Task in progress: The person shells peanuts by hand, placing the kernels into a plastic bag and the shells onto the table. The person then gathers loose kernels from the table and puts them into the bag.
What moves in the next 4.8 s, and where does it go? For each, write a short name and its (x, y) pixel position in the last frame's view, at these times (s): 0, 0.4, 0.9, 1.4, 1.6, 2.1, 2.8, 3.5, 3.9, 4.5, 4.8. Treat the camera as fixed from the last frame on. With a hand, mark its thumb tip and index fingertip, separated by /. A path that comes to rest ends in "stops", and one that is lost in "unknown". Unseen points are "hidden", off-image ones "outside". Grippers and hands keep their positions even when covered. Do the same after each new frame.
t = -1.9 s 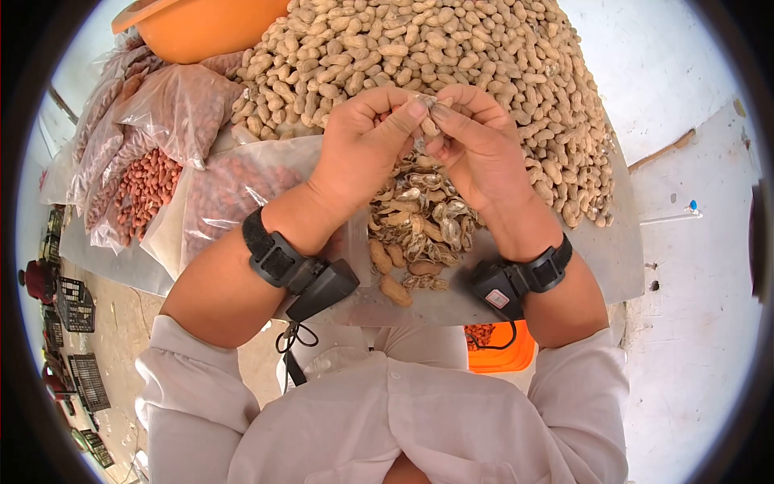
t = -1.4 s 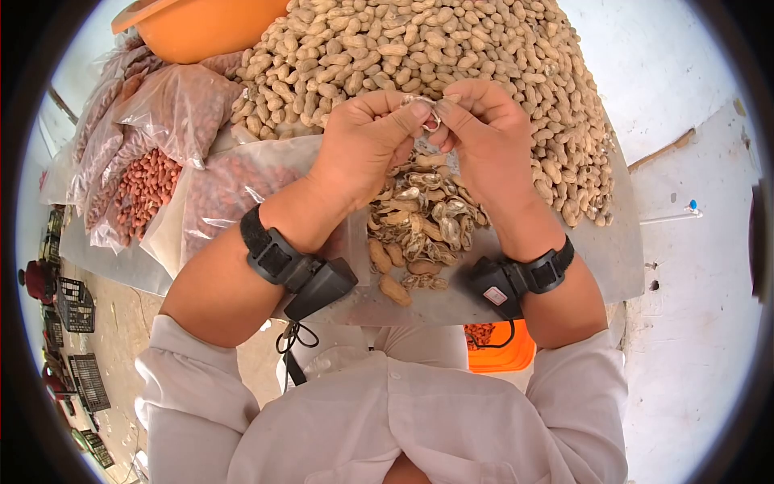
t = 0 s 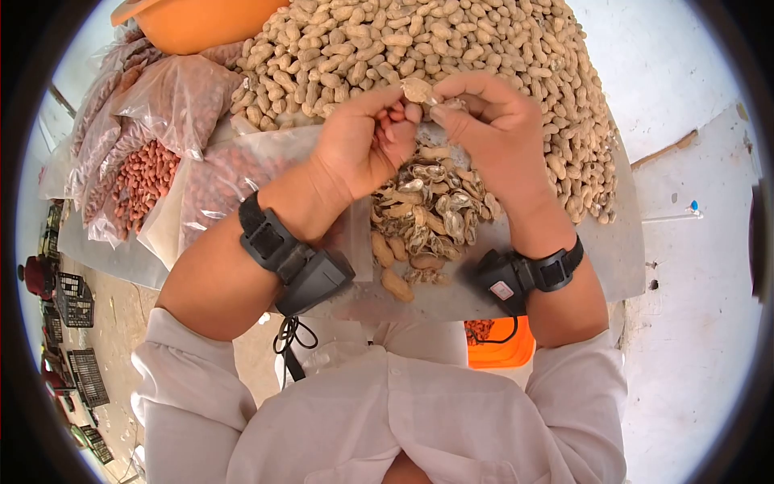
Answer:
tan peanut pod: hidden hidden hidden (454, 99) (447, 93) (446, 99) (439, 95) (428, 93) (426, 91) (409, 91) (414, 92)
handful of red peanut kernels: (391, 117) (360, 95) (365, 100) hidden hidden hidden (391, 108) hidden hidden (397, 118) (399, 117)
left hand: (395, 86)/(403, 100) (359, 62)/(374, 72) (368, 63)/(381, 75) (424, 100)/(432, 96) (430, 104)/(435, 95) (433, 109)/(439, 104) (432, 106)/(436, 100) (409, 84)/(421, 89) (411, 84)/(422, 97) (399, 91)/(397, 108) (400, 85)/(406, 107)
right hand: (441, 118)/(438, 99) (460, 158)/(455, 145) (453, 166)/(447, 158) (466, 99)/(456, 89) (460, 100)/(453, 84) (452, 103)/(445, 81) (446, 104)/(439, 89) (455, 97)/(448, 85) (435, 112)/(438, 100) (431, 117)/(427, 106) (439, 108)/(436, 95)

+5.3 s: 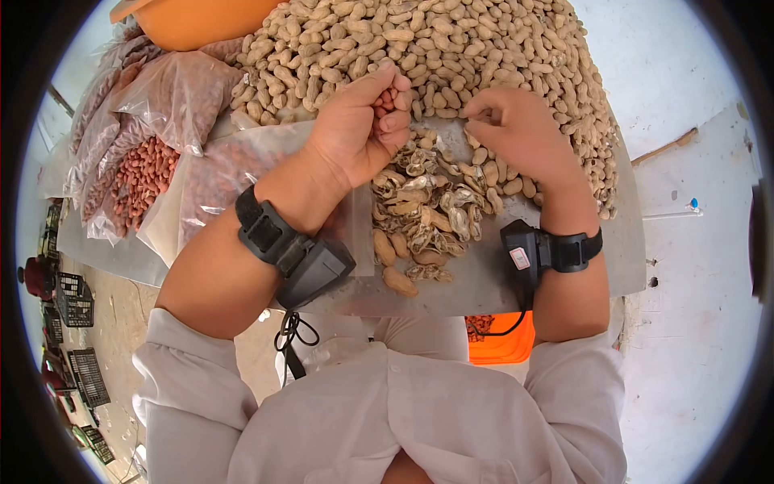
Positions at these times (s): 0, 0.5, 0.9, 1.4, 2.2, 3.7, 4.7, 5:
tan peanut pod: hidden hidden (441, 82) (431, 96) (424, 87) hidden hidden hidden
handful of red peanut kernels: (385, 105) (386, 107) (394, 121) (393, 101) (398, 113) (383, 110) (403, 104) (400, 104)
left hand: (387, 66)/(400, 84) (392, 67)/(407, 85) (416, 85)/(428, 84) (433, 96)/(439, 96) (406, 79)/(422, 86) (398, 74)/(412, 73) (436, 104)/(440, 101) (437, 102)/(440, 101)
right hand: (477, 126)/(474, 115) (475, 129)/(465, 119) (458, 89)/(456, 81) (436, 109)/(425, 87) (436, 101)/(432, 78) (472, 129)/(465, 116) (451, 108)/(444, 98) (453, 105)/(440, 96)

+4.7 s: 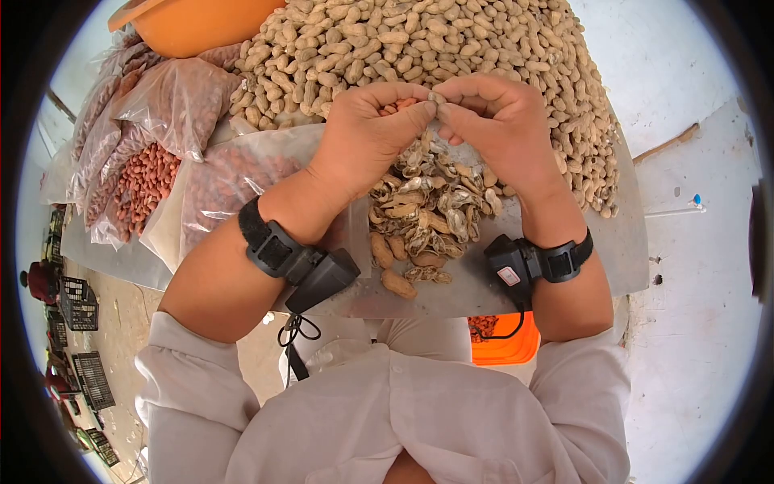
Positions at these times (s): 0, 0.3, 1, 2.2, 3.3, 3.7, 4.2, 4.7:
handful of red peanut kernels: (397, 106) (394, 106) (386, 100) hidden hidden (349, 63) (334, 49) (420, 80)
left hand: (429, 105)/(435, 103) (430, 104)/(434, 102) (420, 94)/(431, 90) (418, 85)/(431, 90) (347, 30)/(363, 37) (335, 22)/(363, 30) (324, 11)/(343, 15) (476, 68)/(458, 74)
right hand: (445, 109)/(438, 99) (446, 106)/(433, 97) (456, 89)/(436, 80) (490, 77)/(451, 77) (435, 172)/(423, 158) (414, 183)/(414, 175) (415, 101)/(409, 108) (464, 77)/(419, 53)

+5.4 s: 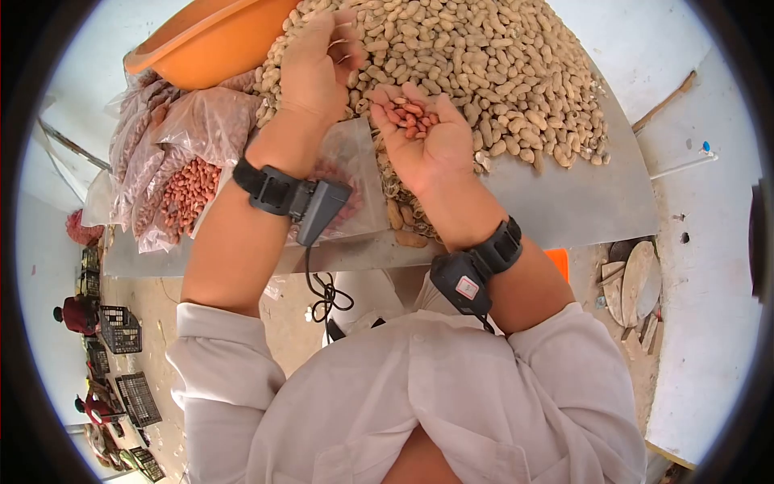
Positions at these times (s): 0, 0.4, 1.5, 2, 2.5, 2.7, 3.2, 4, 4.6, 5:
handful of red peanut kernels: (411, 117) (437, 127) (426, 142) (406, 145) hidden hidden hidden hidden hidden hidden
clear zip bag partly filled with kernels: (333, 178) (324, 202) (331, 202) (322, 196) (306, 194) (310, 190) (326, 188) (332, 172) (285, 169) (285, 169)
small pile of empty peanut shells: (406, 204) (406, 204) (406, 204) (406, 204) (406, 204) (406, 204) (419, 159) (425, 163) stops
left hand: (322, 15)/(357, 20) (375, 158)/(381, 144) (375, 151)/(368, 141) (345, 138)/(356, 120) (320, 124)/(332, 107) (318, 125)/(329, 106) (322, 126)/(330, 105) (343, 100)/(354, 82) (402, 67)/(409, 53) (416, 83)/(419, 79)
right hand: (443, 95)/(410, 87) (472, 104)/(432, 94) (458, 109)/(417, 107) (435, 106)/(396, 113) (339, 99)/(311, 127) (351, 123)/(341, 123) (410, 227)/(394, 216) (484, 141)/(462, 134) (434, 85)/(442, 79) (427, 88)/(422, 83)

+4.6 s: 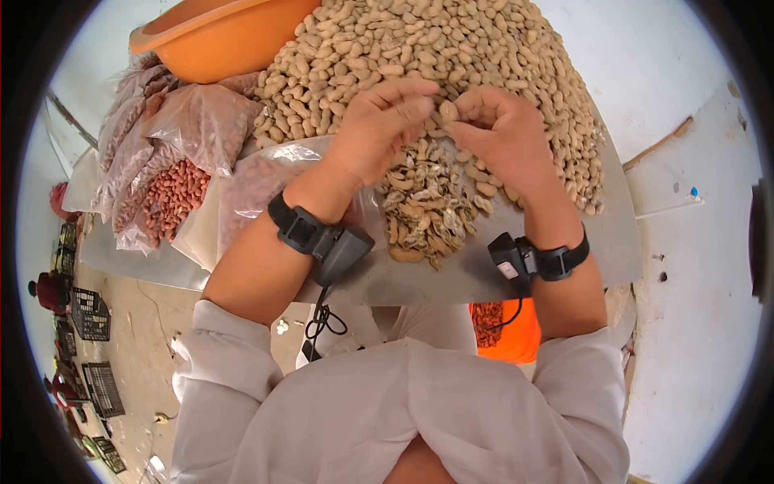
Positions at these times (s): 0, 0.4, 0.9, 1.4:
tan peanut pod: (449, 113) (434, 117) stops
left hand: (423, 103)/(432, 88) (434, 122)/(436, 117) (426, 122)/(430, 124) (425, 118)/(429, 122)
right hand: (453, 127)/(461, 121) (444, 128)/(439, 122) (436, 129)/(433, 135) (438, 126)/(427, 131)

